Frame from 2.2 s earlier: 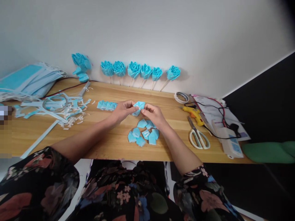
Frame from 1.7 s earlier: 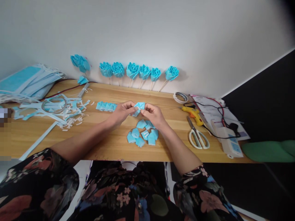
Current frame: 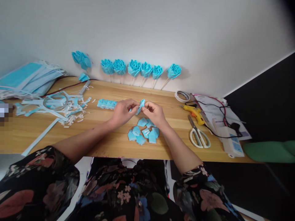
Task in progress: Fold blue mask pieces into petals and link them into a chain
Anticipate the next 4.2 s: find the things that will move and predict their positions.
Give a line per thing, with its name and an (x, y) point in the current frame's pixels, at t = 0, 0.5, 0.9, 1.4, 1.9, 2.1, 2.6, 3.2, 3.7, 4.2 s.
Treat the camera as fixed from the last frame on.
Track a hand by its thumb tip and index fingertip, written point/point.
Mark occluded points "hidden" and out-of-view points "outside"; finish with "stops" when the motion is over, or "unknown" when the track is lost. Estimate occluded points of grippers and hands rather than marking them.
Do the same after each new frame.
folded blue mask petal: (142, 104) (143, 101) (140, 104) (141, 103) (138, 104) (138, 105) (139, 109) (149, 101) (147, 111) (144, 114)
left hand: (138, 107)/(139, 108) (128, 98)/(128, 101) (138, 109)/(137, 108) (107, 99)/(106, 101) (103, 102)/(101, 87) (134, 107)/(132, 104) (137, 111)/(134, 113) (136, 106)/(136, 105) (134, 106)/(134, 106) (136, 108)/(139, 108)
right hand: (142, 108)/(145, 111) (144, 105)/(146, 109) (140, 108)/(144, 112) (142, 107)/(144, 110) (140, 108)/(142, 111) (140, 108)/(142, 112) (145, 103)/(143, 107) (154, 96)/(154, 98) (150, 106)/(150, 108) (146, 110)/(146, 111)

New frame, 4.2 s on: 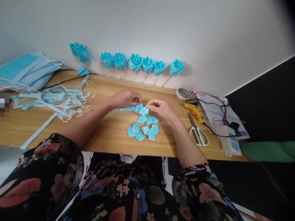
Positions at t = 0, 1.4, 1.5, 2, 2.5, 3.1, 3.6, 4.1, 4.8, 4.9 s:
left hand: (136, 104)/(139, 105) (139, 98)/(142, 99) (137, 94)/(142, 95) (131, 107)/(136, 108) (132, 112)/(134, 115) (132, 112)/(134, 114) (132, 114)/(137, 114) unknown
right hand: (147, 107)/(146, 108) (144, 106)/(142, 102) (144, 105)/(142, 101) (144, 105)/(141, 101) (143, 105)/(140, 102) (143, 109)/(137, 110) (160, 107)/(151, 101) (202, 110)/(199, 106) (170, 106)/(168, 104) (171, 109)/(169, 106)

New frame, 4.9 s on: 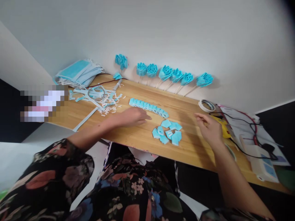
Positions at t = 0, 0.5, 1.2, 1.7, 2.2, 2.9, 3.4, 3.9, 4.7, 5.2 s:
folded blue mask petal: (178, 126) (178, 126) (178, 126) (178, 126) (178, 126) (178, 126) (179, 126) (178, 108) (173, 107) (174, 111)
chain of linked blue petals: (149, 107) (149, 107) (149, 107) (149, 107) (156, 108) (163, 105) (156, 99) stops
left hand: (145, 121)/(150, 120) (117, 115)/(119, 115) (117, 116)/(113, 125) (130, 120)/(128, 127) (154, 114)/(158, 105) (158, 110)/(162, 106) (169, 130)/(171, 131) (183, 112)/(182, 116) (173, 111)/(163, 114) (174, 113)/(166, 116)
right hand: (197, 119)/(194, 116) (200, 130)/(197, 125) (199, 130)/(192, 129) (198, 129)/(193, 129) (165, 119)/(165, 105) (189, 120)/(185, 118) (182, 125)/(182, 126) (180, 116)/(178, 108) (179, 102)/(175, 109) (180, 105)/(175, 112)

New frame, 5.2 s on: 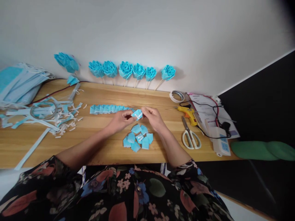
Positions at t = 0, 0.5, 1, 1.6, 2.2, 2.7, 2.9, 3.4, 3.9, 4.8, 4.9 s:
left hand: (137, 118)/(131, 121) (132, 110)/(129, 117) (134, 111)/(130, 115) (134, 109)/(130, 112) (134, 110)/(131, 114) stops
right hand: (141, 108)/(140, 115) (138, 112)/(140, 115) (136, 113)/(137, 116) (138, 112)/(139, 116) (136, 114)/(135, 112) (136, 113)/(135, 114) (136, 113)/(135, 115) (135, 114)/(135, 116) (136, 114)/(136, 115) (138, 112)/(135, 106) (138, 112)/(135, 106)

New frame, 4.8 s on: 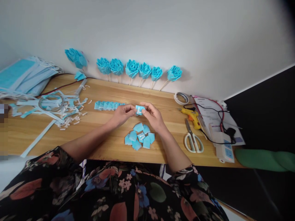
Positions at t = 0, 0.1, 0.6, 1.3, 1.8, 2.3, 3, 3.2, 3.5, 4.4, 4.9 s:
folded blue mask petal: (140, 110) (140, 110) (140, 109) (139, 104) (138, 104) (140, 105) (139, 104) (138, 105) (136, 108) (137, 105) (140, 106)
left hand: (138, 110)/(135, 114) (138, 111)/(134, 115) (137, 109)/(134, 113) (135, 106)/(132, 108) (137, 111)/(137, 111) (135, 111)/(137, 111) (135, 108)/(135, 112) (136, 105)/(133, 104) (139, 110)/(135, 112) (136, 106)/(133, 107) (138, 111)/(138, 110)
right hand: (142, 110)/(140, 104) (142, 111)/(139, 104) (147, 106)/(141, 104) (144, 108)/(144, 111) (141, 110)/(140, 112) (140, 111)/(138, 112) (142, 109)/(141, 112) (142, 109)/(141, 112) (141, 110)/(140, 114) stops

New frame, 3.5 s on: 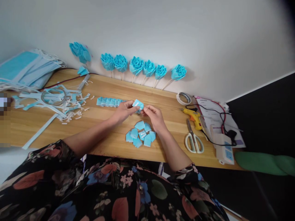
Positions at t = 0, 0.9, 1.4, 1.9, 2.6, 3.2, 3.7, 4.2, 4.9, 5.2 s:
folded blue mask petal: (138, 105) (140, 103) (143, 104) (143, 105) (143, 101) (140, 104) (140, 109) stops
left hand: (142, 108)/(138, 110) (139, 103)/(136, 104) (140, 109)/(140, 108) (138, 108)/(140, 110) (76, 85)/(76, 92) (136, 102)/(137, 101) (140, 107)/(137, 109) (137, 105)/(137, 106) (138, 108)/(138, 110) (139, 109)/(138, 109)

